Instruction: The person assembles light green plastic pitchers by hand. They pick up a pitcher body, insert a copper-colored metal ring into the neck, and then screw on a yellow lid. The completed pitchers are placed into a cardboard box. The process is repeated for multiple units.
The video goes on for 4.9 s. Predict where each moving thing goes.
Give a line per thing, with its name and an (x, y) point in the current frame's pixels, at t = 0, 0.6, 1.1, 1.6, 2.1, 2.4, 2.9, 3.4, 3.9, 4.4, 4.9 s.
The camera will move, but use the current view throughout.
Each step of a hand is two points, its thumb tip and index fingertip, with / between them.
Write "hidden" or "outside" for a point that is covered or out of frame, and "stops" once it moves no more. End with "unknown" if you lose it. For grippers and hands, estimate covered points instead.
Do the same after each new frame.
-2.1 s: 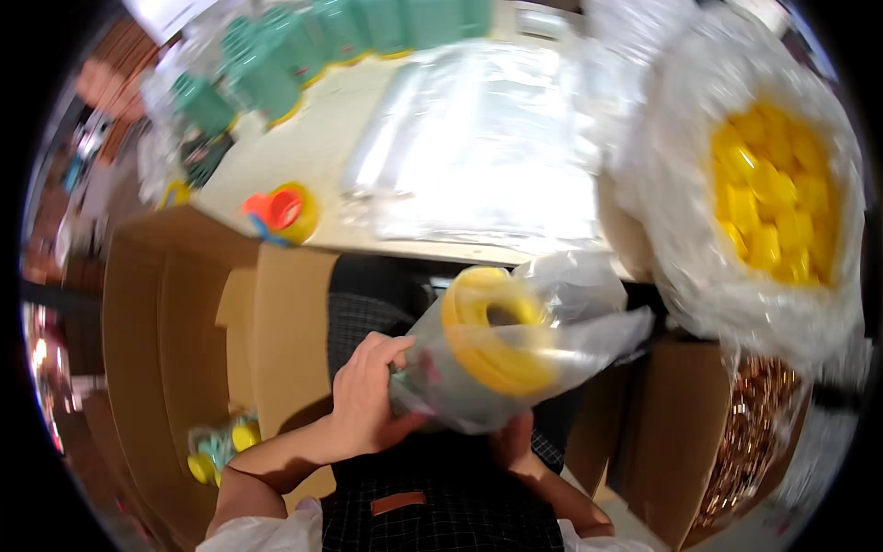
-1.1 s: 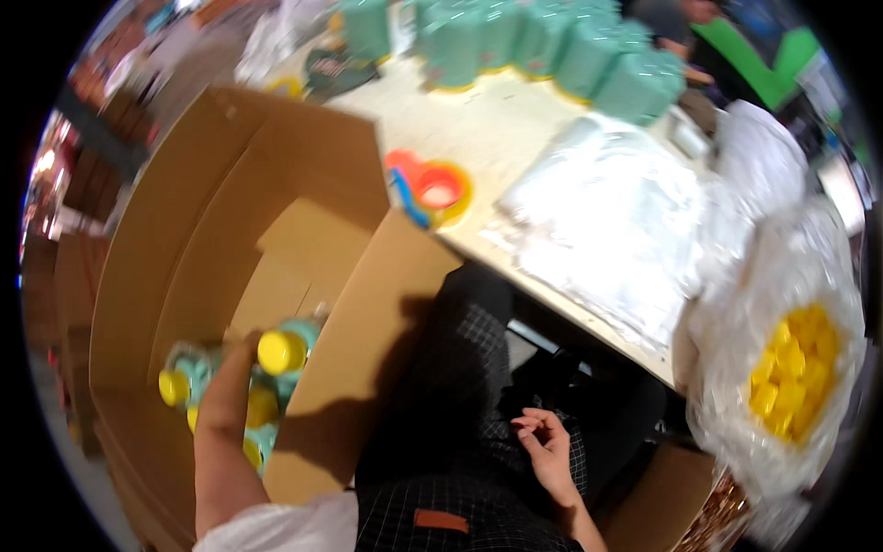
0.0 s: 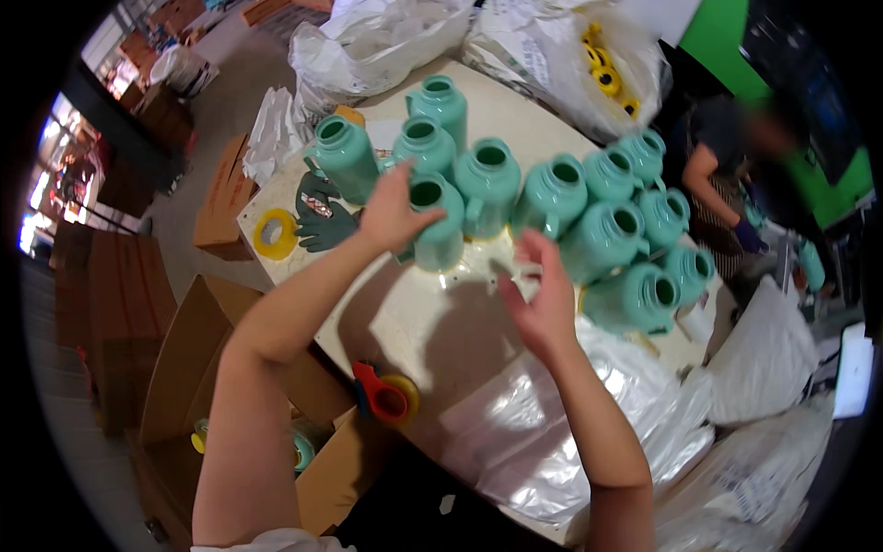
light green pitcher: (435, 224) (334, 268) (324, 263) stops
light green pitcher: (487, 186) (410, 284) (405, 303) stops
light green pitcher: (550, 197) (550, 197) (564, 199) (436, 226) (424, 226) (415, 227) stops
light green pitcher: (602, 241) (602, 241) (607, 238) (474, 331) (441, 379) stops
light green pitcher: (608, 177) (608, 177) (608, 177) (608, 177) (618, 183) (545, 187) (486, 224) stops
light green pitcher: (661, 218) (661, 218) (661, 218) (661, 218) (646, 220) (576, 253) (517, 315) stops
light green pitcher: (642, 155) (642, 155) (642, 155) (642, 155) (642, 155) (642, 155) (642, 155) (593, 155) (500, 166) (493, 165) (487, 164)
light green pitcher: (631, 299) (631, 299) (631, 299) (631, 299) (631, 299) (631, 299) (631, 299) (607, 256) (555, 230) (558, 236) (562, 241)
light green pitcher: (686, 273) (686, 273) (686, 273) (686, 273) (686, 273) (686, 273) (686, 273) (686, 273) (686, 273) (680, 311) (666, 372)
left hand: (438, 210)/(410, 158) (315, 290)/(301, 234) (563, 199)/(575, 147) (424, 238)/(457, 199) (616, 189)/(632, 154) (524, 195)/(560, 168) (567, 203)/(594, 171) (584, 152)/(578, 141) (468, 172)/(477, 153) unknown
right hand: (499, 283)/(527, 237) (389, 305)/(392, 258) (607, 239)/(641, 210) (469, 364)/(484, 305) (656, 215)/(681, 195) (585, 264)/(595, 222) (628, 297)/(664, 260) (607, 264)/(633, 229) (562, 243)/(592, 202) (644, 277)/(667, 257) (689, 390)/(737, 377)

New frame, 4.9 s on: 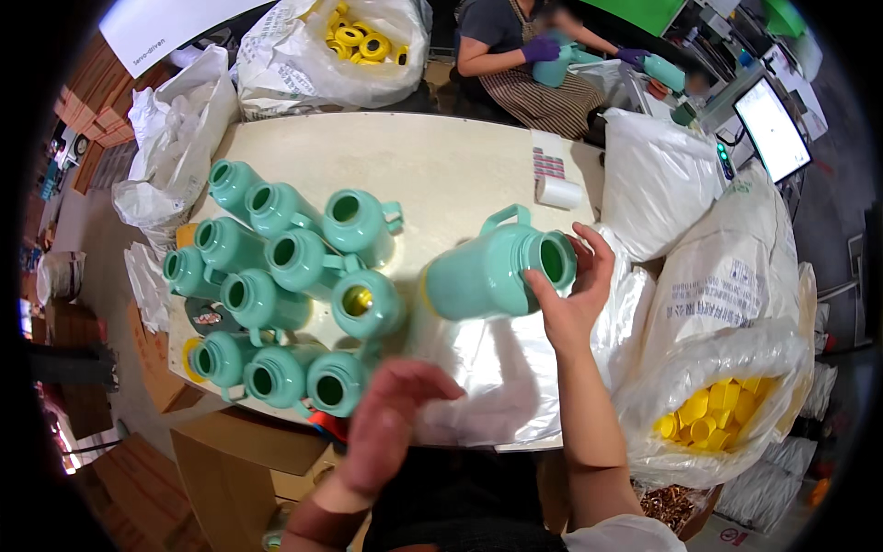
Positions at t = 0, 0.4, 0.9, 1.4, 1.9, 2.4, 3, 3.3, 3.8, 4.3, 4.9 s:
light green pitcher: (493, 273) (551, 492) outside (462, 531) (472, 528) (478, 532) (472, 533) (466, 531) (469, 532) (472, 529) (479, 490)
copper metal ring: hidden hidden hidden (653, 508) (590, 519) (488, 520) (479, 518) (473, 522) (473, 526) (470, 529) (480, 539)
left hand: (395, 419)/(435, 378) (494, 490)/(470, 428) outside/(455, 531) (454, 511)/(454, 489) (475, 498)/(480, 481) (476, 512)/(482, 486) (465, 509)/(467, 496) (459, 514)/(456, 500) (452, 520)/(458, 505) (459, 496)/(464, 484) (471, 500)/(471, 489)
right hand: (529, 274)/(578, 229) (569, 490)/(584, 442) (562, 548)/(567, 548) (661, 514)/(662, 510) (660, 517)/(661, 519) (496, 522)/(501, 524) (488, 525)/(495, 522) (485, 522)/(491, 523) (493, 513)/(487, 504) (481, 533)/(485, 509) (675, 410)/(693, 414)

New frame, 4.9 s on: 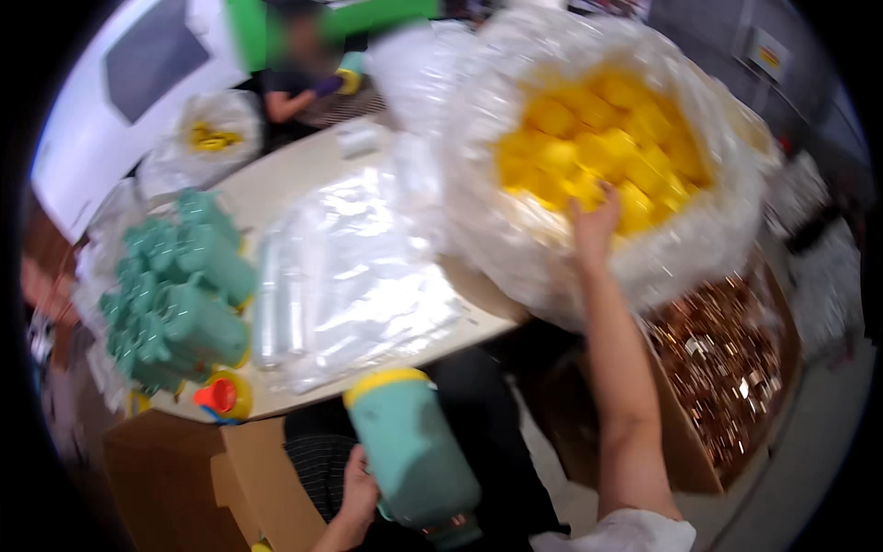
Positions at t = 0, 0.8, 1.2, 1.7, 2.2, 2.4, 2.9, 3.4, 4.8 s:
light green pitcher: (204, 326) (204, 326) (204, 326) (204, 326) (204, 326) (204, 326) (204, 326) (204, 326) (185, 321)
light green pitcher: (411, 453) (352, 377) (373, 440) (438, 465) (446, 462) (441, 470) (424, 460) (424, 460) (282, 521)
copper metal ring: (447, 524) (399, 409) hidden hidden hidden hidden hidden hidden hidden
yellow plastic lid: hidden (482, 358) (410, 514) hidden hidden hidden hidden (358, 512) (275, 525)
clear plastic bag: hidden hidden hidden hidden hidden hidden (420, 335) (441, 360) (276, 507)
left hand: (392, 462)/(385, 446) (350, 442)/(326, 406) (333, 484)/(314, 447) (410, 444)/(414, 410) (403, 450)/(413, 438) (421, 371)/(421, 371) (400, 334)/(404, 350) (382, 398)/(382, 395) (253, 527)/(246, 529)
right hand: (574, 200)/(603, 185) (504, 388)/(532, 326) (438, 469)/(448, 422) (473, 450)/(445, 400) (396, 411)/(394, 405) (420, 409)/(419, 403) (415, 353)/(425, 347) (511, 339)/(516, 340) (162, 335)/(147, 302)

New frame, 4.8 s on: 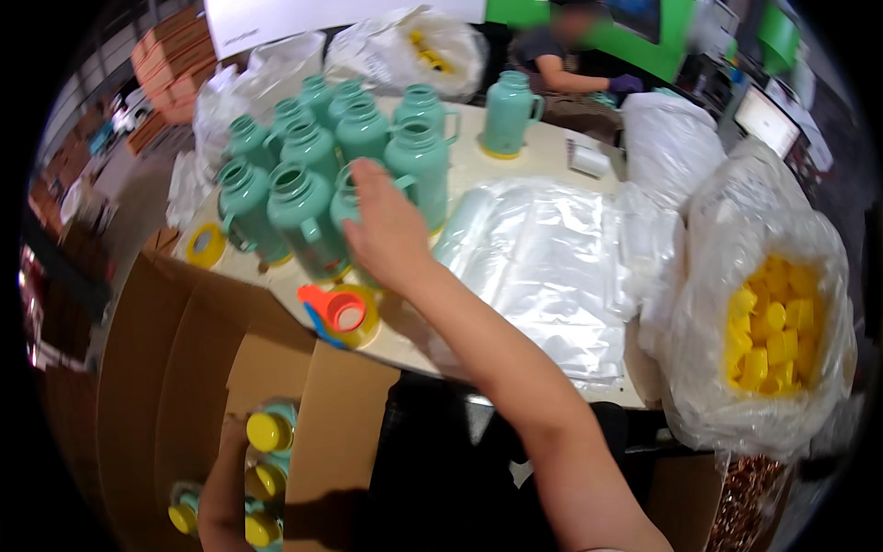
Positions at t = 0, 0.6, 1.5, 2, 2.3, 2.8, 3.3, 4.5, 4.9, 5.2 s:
light green pitcher: (362, 214) (485, 503) (460, 478) (461, 479) (477, 482) (476, 500) (470, 500) (578, 490) (503, 451) (514, 458)
copper metal ring: hidden hidden hidden hidden (525, 428) (500, 475) (487, 480) (617, 487) (521, 526) (510, 516)
left hand: (243, 421)/(231, 417) (464, 438)/(502, 384) (510, 422)/(512, 404) (486, 413)/(492, 402) (497, 417)/(507, 388) (483, 465)/(480, 425) (469, 477)/(464, 437) (457, 433)/(465, 426) (468, 477)/(479, 447) (480, 472)/(483, 440)
right hand: (349, 216)/(360, 170) (546, 480)/(571, 466) (726, 513)/(732, 506) (774, 505)/(778, 500) (552, 453)/(554, 448) (517, 481)/(532, 471) (510, 486)/(523, 477) (607, 505)/(648, 441) (727, 342)/(758, 329) (742, 333)/(758, 334)

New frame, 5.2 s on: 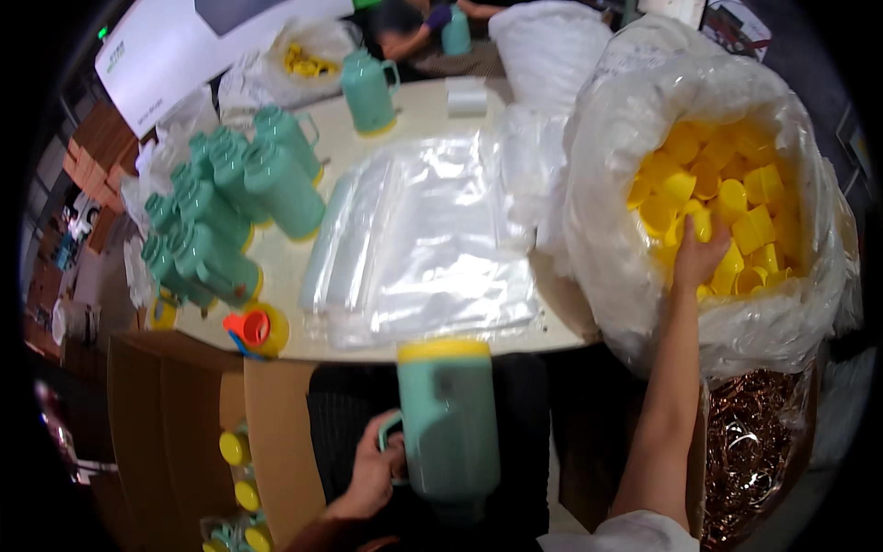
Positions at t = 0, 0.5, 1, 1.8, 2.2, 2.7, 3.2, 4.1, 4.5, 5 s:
light green pitcher: (217, 265) (217, 265) (217, 265) (217, 265) (217, 265) (217, 265) (217, 265) (216, 279) (406, 456) (411, 453)
light green pitcher: (448, 425) (376, 383) (448, 454) (461, 460) (453, 456) (206, 442) (279, 386) (235, 389) stops
copper metal ring: (451, 487) (413, 468) hidden hidden hidden hidden hidden hidden hidden hidden
yellow plastic lid: (698, 228) (416, 490) hidden hidden hidden (243, 513) (272, 384) (232, 387) stops
clear plastic bag: hidden hidden hidden (499, 345) (498, 414) (192, 424) (285, 391) hidden hidden hidden
left hand: (402, 447)/(399, 414) (350, 429)/(344, 395) (449, 335)/(443, 338) (462, 347)/(461, 361) (425, 450)/(419, 407) (181, 469)/(181, 458) (247, 392)/(252, 401) (139, 298)/(137, 268) (383, 384)/(378, 390) (391, 384)/(395, 370)
right hand: (692, 224)/(714, 220) (436, 503)/(438, 479) (501, 437)/(490, 406) (520, 365)/(522, 361) (527, 443)/(534, 427) (306, 545)/(269, 500) (390, 476)/(385, 460) (449, 441)/(448, 432) (724, 398)/(724, 397) (726, 446)/(728, 446)

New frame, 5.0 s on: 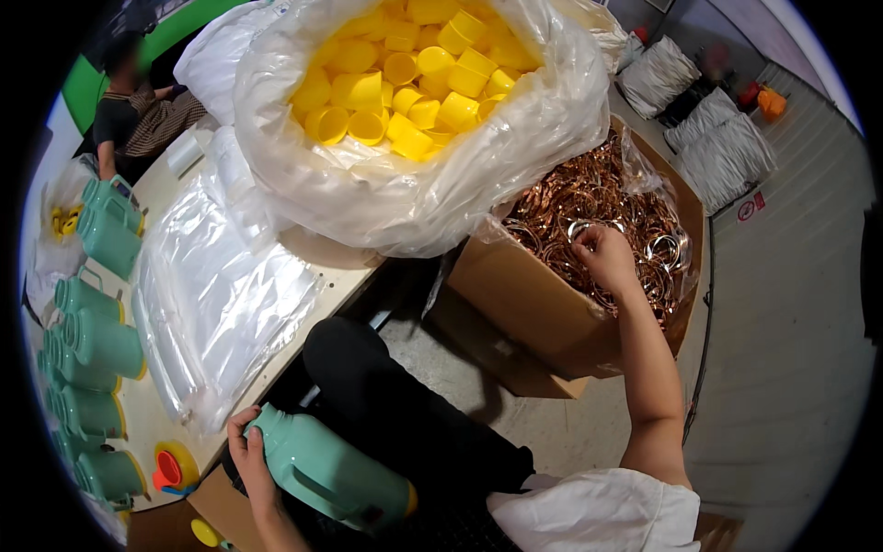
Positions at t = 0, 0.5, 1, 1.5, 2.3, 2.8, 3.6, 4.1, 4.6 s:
light green pitcher: (331, 469) (336, 477) (345, 476) (343, 475) (343, 471) (344, 471) (341, 471) (317, 433) (332, 422)
copper metal ring: (585, 235) (261, 423) (280, 449) (284, 453) (288, 450) (293, 450) (299, 457) (366, 469) hidden
left hand: (253, 430)/(252, 417) (233, 444)/(236, 412) (250, 452)/(250, 428) (275, 462)/(260, 442) (275, 456)/(266, 436) (275, 458)/(266, 437) (260, 440)/(262, 429) (317, 476)/(307, 456) (319, 475)/(300, 456)
right hand: (576, 248)/(580, 247) (306, 419)/(294, 416) (287, 435)/(281, 419) (288, 438)/(284, 417) (295, 430)/(302, 427) (304, 430)/(308, 428) (269, 440)/(252, 406) (331, 373)/(320, 336) (398, 120)/(426, 107)

